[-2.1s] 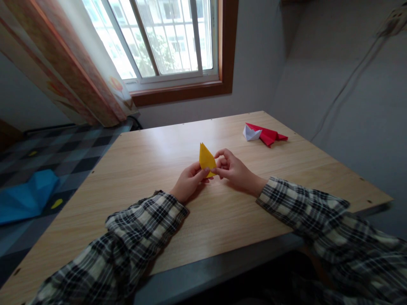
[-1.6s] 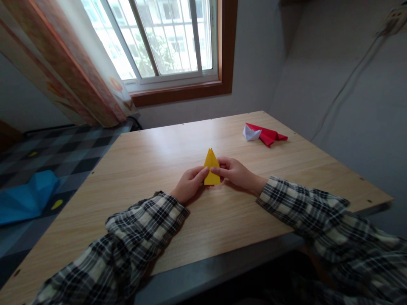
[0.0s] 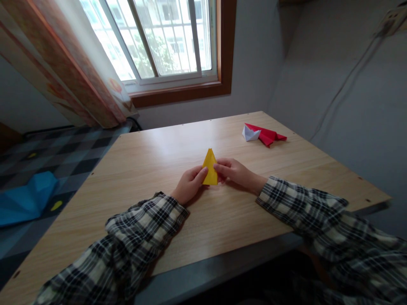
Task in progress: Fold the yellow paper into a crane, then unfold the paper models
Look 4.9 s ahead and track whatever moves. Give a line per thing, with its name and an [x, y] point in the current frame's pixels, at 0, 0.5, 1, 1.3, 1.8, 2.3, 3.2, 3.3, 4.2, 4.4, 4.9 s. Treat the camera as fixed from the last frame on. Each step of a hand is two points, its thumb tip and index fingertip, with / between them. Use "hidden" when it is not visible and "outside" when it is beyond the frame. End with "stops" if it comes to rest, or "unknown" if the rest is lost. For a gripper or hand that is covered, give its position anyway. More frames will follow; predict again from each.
yellow folded origami paper: [211, 168] [210, 159] [204, 156] [204, 156] [205, 156] [210, 159] stops
left hand: [211, 168]/[212, 177] [212, 172]/[212, 173] [206, 166]/[209, 166] [204, 165]/[208, 165] [207, 165]/[211, 166] [208, 170]/[204, 169] [215, 177]/[210, 172] [215, 177]/[211, 173] [211, 172]/[209, 171] stops
right hand: [212, 166]/[214, 175] [211, 167]/[217, 176] [212, 164]/[215, 172] [212, 165]/[213, 170] [212, 167]/[211, 167] [210, 173]/[211, 171] stops

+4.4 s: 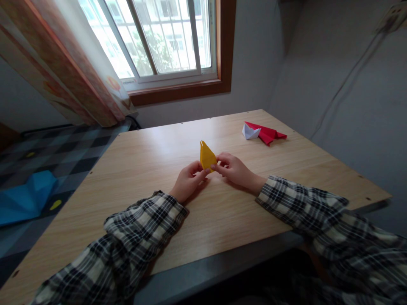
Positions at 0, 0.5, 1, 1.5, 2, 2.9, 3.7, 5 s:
yellow folded origami paper: [207, 157] [207, 158] [207, 161] [212, 168] [215, 172] [217, 171] [213, 174] [205, 161]
left hand: [211, 170]/[211, 168] [211, 170]/[209, 167] [212, 172]/[206, 165] [213, 178]/[209, 161] [216, 182]/[214, 160] [215, 178]/[217, 172] [213, 176]/[213, 174] [212, 172]/[211, 166]
right hand: [210, 166]/[210, 168] [210, 166]/[212, 169] [210, 167]/[215, 168] [211, 166]/[213, 168] [211, 164]/[215, 167] [213, 160]/[221, 164] [213, 160]/[220, 167] [207, 174]/[211, 171]

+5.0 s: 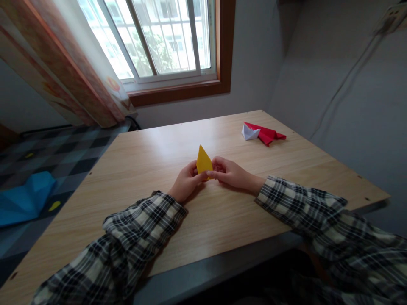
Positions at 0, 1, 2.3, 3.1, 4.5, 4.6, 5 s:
yellow folded origami paper: [204, 162] [206, 159] [208, 159] [205, 162] [208, 169] stops
right hand: [206, 174]/[210, 172] [212, 166]/[210, 155] [211, 169]/[210, 167] [213, 170]/[204, 168] [216, 171]/[208, 174] [218, 170]/[209, 174] [210, 168]/[219, 173]

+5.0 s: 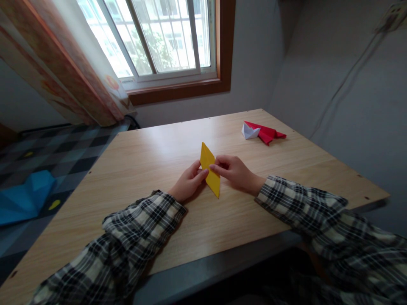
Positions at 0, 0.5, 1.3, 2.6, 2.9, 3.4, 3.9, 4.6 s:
yellow folded origami paper: [210, 169] [210, 169] [210, 169] [208, 168] [208, 168] [206, 169] [209, 159] [207, 161]
left hand: [210, 170]/[213, 165] [211, 170]/[213, 167] [211, 169]/[213, 169] [208, 166]/[201, 168] [209, 167]/[203, 170] [209, 169]/[207, 170] [207, 166]/[209, 169] [204, 165]/[208, 166]
right hand: [209, 167]/[219, 172] [209, 169]/[210, 174] [209, 168]/[211, 174] [209, 168]/[218, 176] [209, 169]/[215, 174] [209, 169]/[210, 173] [210, 170]/[210, 169] [211, 167]/[210, 160]

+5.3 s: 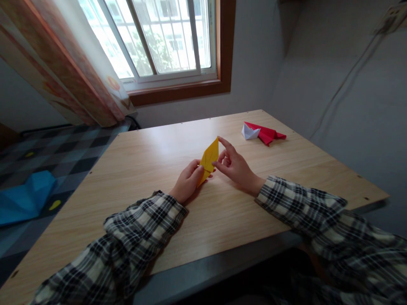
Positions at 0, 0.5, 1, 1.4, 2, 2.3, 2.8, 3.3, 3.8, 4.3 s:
right hand: [213, 164]/[216, 139] [212, 165]/[208, 151] [211, 171]/[202, 162] [213, 170]/[203, 166] [214, 169]/[204, 168] [215, 170]/[208, 174] [211, 164]/[216, 168] [210, 167]/[213, 173] [211, 166]/[217, 173] [210, 169]/[210, 171]

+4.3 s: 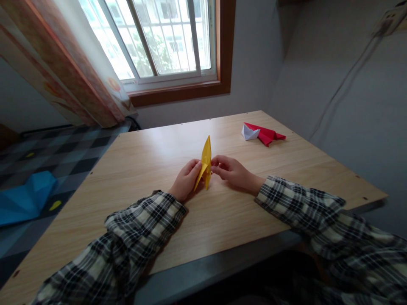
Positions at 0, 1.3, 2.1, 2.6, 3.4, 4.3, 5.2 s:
yellow folded origami paper: [205, 164] [211, 167] [218, 173] [220, 178] stops
left hand: [205, 163]/[205, 167] [214, 176]/[216, 176] [215, 178]/[212, 187] [203, 166]/[203, 162] [205, 168]/[203, 166] stops

